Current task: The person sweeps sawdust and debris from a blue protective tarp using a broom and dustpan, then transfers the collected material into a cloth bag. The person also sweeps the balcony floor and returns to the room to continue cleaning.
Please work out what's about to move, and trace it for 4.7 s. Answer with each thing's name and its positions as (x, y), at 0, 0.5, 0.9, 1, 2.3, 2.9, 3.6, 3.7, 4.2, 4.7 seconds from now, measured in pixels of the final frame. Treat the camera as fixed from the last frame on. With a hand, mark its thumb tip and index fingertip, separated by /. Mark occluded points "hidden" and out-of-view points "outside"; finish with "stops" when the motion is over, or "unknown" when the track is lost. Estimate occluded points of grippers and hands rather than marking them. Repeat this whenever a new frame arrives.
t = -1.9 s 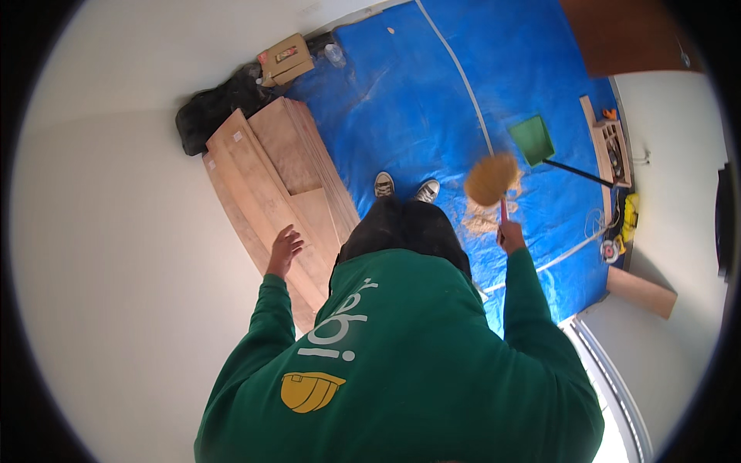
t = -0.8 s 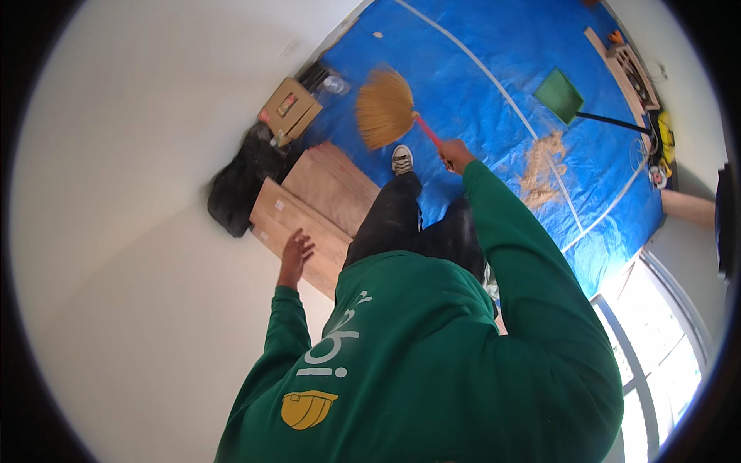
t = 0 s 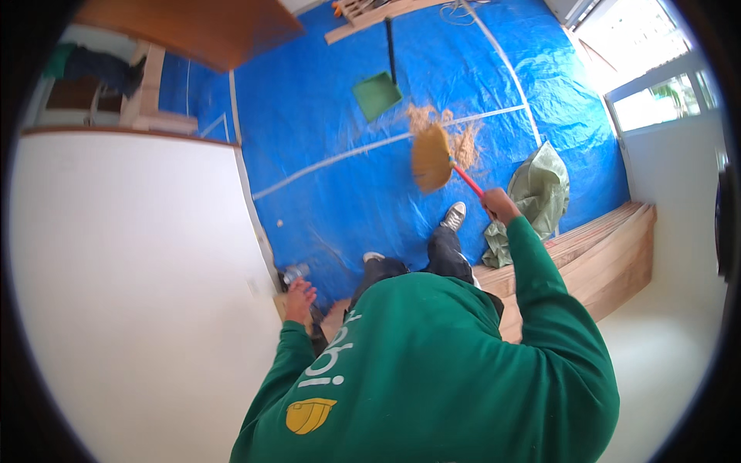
straw broom with red handle: (441, 160) (506, 166) (527, 190) (519, 186) (478, 130) (434, 111) (389, 74) (407, 68) (486, 94) (372, 82)
green dustpan with long black handle: (379, 94) (379, 94) (379, 94) (379, 94) (369, 110) (373, 111) (362, 111) (366, 114) (372, 118) (360, 124)
left hand: (302, 280)/(302, 276) (389, 93)/(365, 92) (394, 32)/(359, 35) (397, 31)/(367, 34) (342, 83)/(341, 81) (362, 83)/(362, 81) (346, 87)/(343, 84) (342, 89)/(338, 86) (347, 95)/(344, 94) (339, 101)/(336, 101)
right hand: (481, 205)/(485, 210) (531, 268)/(530, 255) (509, 271)/(516, 269) (501, 253)/(507, 251) (467, 173)/(465, 174) (421, 145)/(421, 151) (412, 121)/(411, 122) (442, 127)/(444, 126) (479, 128)/(480, 133) (408, 134)/(404, 131)

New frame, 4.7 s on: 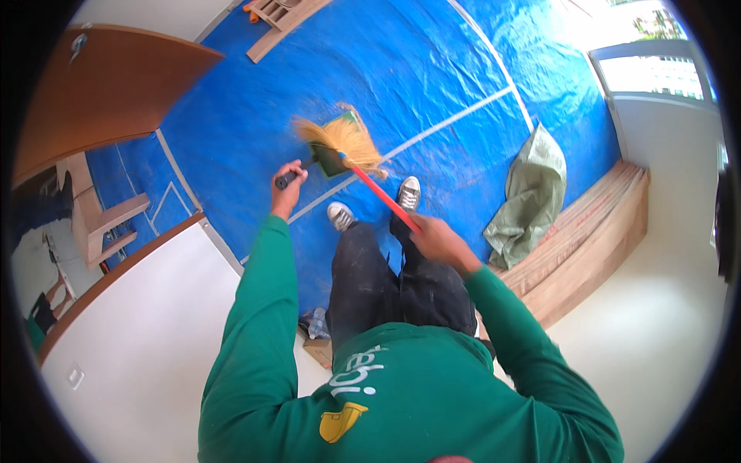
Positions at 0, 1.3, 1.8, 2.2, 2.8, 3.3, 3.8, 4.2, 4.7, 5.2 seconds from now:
straw broom with red handle: (347, 155) (254, 172) (284, 163) (311, 185) (331, 198) (274, 202) (363, 162) (288, 132) (325, 103) (270, 202)
green dustpan with long black handle: (328, 157) (274, 208) (272, 212) (269, 209) (273, 196) (265, 188) (271, 181) (272, 183) (259, 198) (256, 214)
left hand: (304, 173)/(300, 174) (266, 232)/(262, 233) (258, 237)/(256, 239) (257, 240)/(253, 242) (252, 208)/(248, 208) (246, 202)/(242, 203) (251, 197)/(247, 200) (249, 199)/(246, 200) (239, 226)/(236, 229) (242, 221)/(239, 223)
right hand: (419, 233)/(410, 220) (365, 217)/(343, 195) (342, 160)/(340, 156) (408, 294)/(404, 266) (349, 250)/(346, 249) (348, 292)/(351, 270) (393, 230)/(393, 218) (338, 197)/(337, 185) (404, 187)/(407, 164) (326, 243)/(323, 237)

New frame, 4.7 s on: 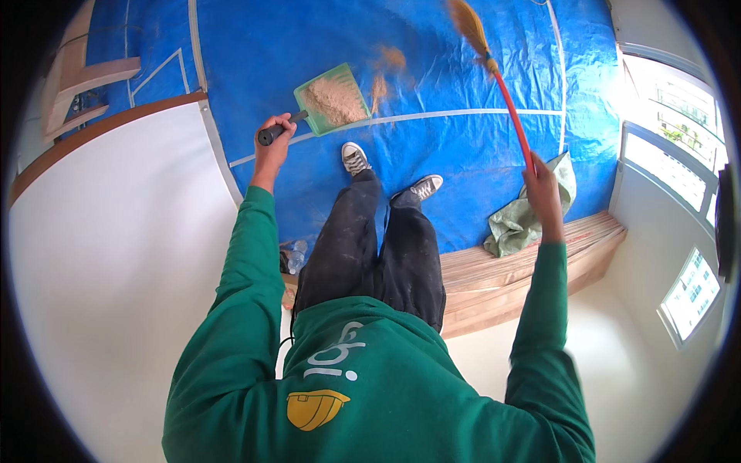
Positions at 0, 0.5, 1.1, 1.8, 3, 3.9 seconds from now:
straw broom with red handle: (485, 56) (346, 113) (450, 139) (282, 127) (353, 166) (343, 187)
green dustpan with long black handle: (329, 102) (306, 119) (288, 117) (265, 130) (346, 191) (345, 230)
left hand: (296, 124)/(291, 126) (293, 120)/(289, 121) (266, 135)/(264, 132) (256, 158)/(250, 159) (368, 204)/(365, 207) (370, 235)/(366, 240)
right hand: (526, 167)/(529, 149) (401, 183)/(394, 175) (454, 245)/(455, 229) (402, 205)/(392, 188) (443, 129)/(435, 126) (402, 147)/(397, 144)

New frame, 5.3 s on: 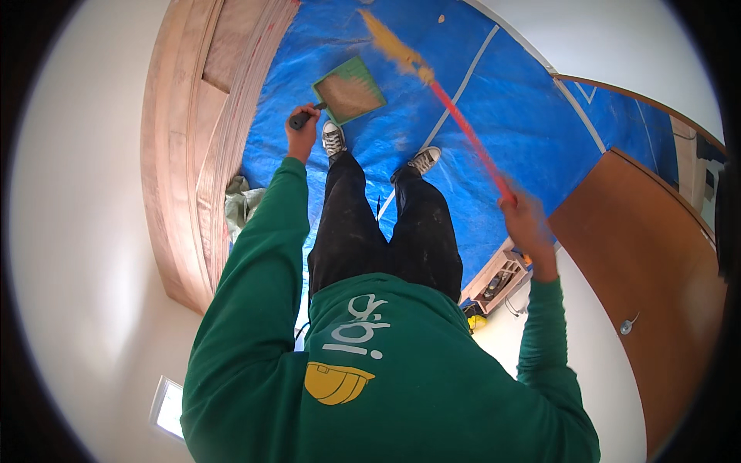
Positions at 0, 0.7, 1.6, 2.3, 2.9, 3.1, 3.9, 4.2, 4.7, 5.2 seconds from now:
straw broom with red handle: (419, 69) (345, 97) (306, 106) (451, 74) outside (440, 9) stops
green dustpan with long black handle: (346, 93) (297, 87) (286, 83) (267, 114) (260, 178) (265, 206) (237, 242) (221, 238) (235, 222) (227, 234)
pale green woven sack: (241, 206) (241, 206) (241, 206) (241, 206) (241, 206) (241, 206) (241, 206) (241, 206) (241, 206) (234, 257)
left hand: (319, 112)/(315, 112) (265, 99)/(260, 98) (257, 101)/(255, 96) (240, 167)/(234, 166) (279, 231)/(277, 235) (279, 237)/(277, 242) (230, 272)/(215, 268) (266, 272)/(267, 274) (260, 210)/(270, 219) (243, 236)/(244, 242)
right hand: (503, 196)/(502, 173) (407, 184)/(402, 164) (338, 202)/(340, 187) (509, 147)/(508, 138) outside (380, 48)/(361, 33) (262, 227)/(251, 226) (241, 227)/(235, 228) (245, 235)/(238, 236) (233, 255)/(226, 258)

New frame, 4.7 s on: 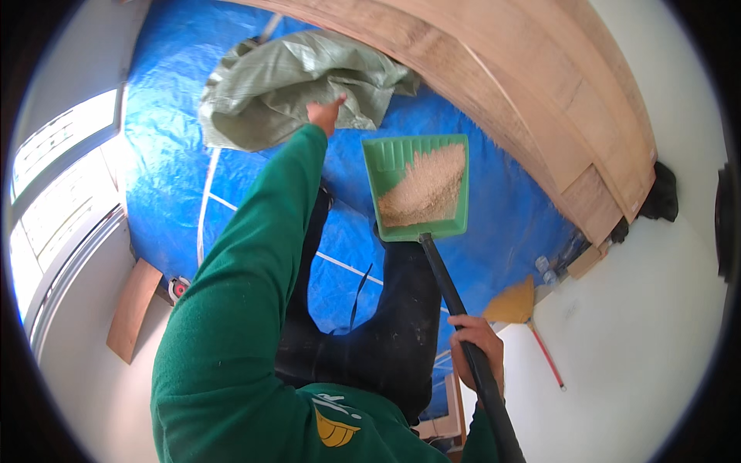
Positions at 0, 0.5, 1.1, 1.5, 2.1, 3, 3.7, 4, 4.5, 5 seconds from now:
green dustpan with long black handle: (419, 194) (408, 189) (358, 309) (246, 416) (177, 417) (125, 361) (81, 283) (70, 255) hidden (444, 434)
pale green woven sack: (299, 88) (289, 89) (261, 111) (251, 103) (244, 106) (232, 113) (232, 102) (236, 95) (287, 74) (289, 85)
left hand: (343, 98)/(315, 102) (315, 89)/(295, 79) (279, 115)/(277, 139) (273, 115)/(286, 128) (234, 112)/(265, 131) (158, 169)/(203, 150) (140, 215)/(152, 188) (118, 189)/(137, 177) (161, 114)/(179, 102) outside
right hand: (456, 340)/(461, 338) (451, 367)/(454, 365) (422, 458)/outside outside outside (163, 420)/(152, 414) unknown

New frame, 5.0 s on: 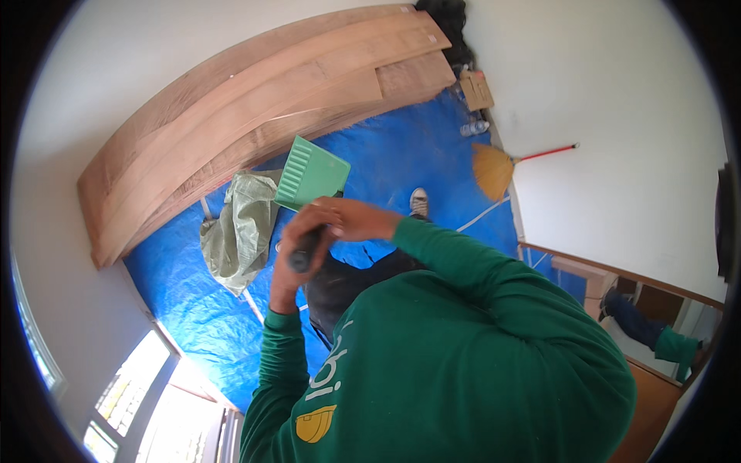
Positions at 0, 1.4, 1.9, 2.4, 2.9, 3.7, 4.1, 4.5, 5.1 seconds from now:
straw broom with red handle: (504, 166) (502, 170) (448, 191) (260, 331) (243, 420) (222, 404) (177, 403) (194, 396) (173, 404)
green dustpan with long black handle: (313, 179) (400, 297) (380, 369) (349, 393) (328, 406) (264, 432) (245, 433) (238, 436) (237, 444)
left hand: (348, 238)/(341, 218) (421, 350)/(413, 353) (393, 377)/(392, 380) (371, 397)/(371, 400) (346, 409)/(350, 411) (293, 452)/(296, 453) (268, 454)/(271, 455) (261, 456)/(263, 456) (256, 459)/(258, 460)
right hand: (323, 235)/(315, 221) (542, 184)/(542, 181) (514, 200)/(513, 190) (286, 322)/(278, 314) (213, 421)/(214, 420) (193, 409)/(193, 411) (171, 423)/(172, 424) (176, 412)/(178, 409) (165, 432)/(166, 430)

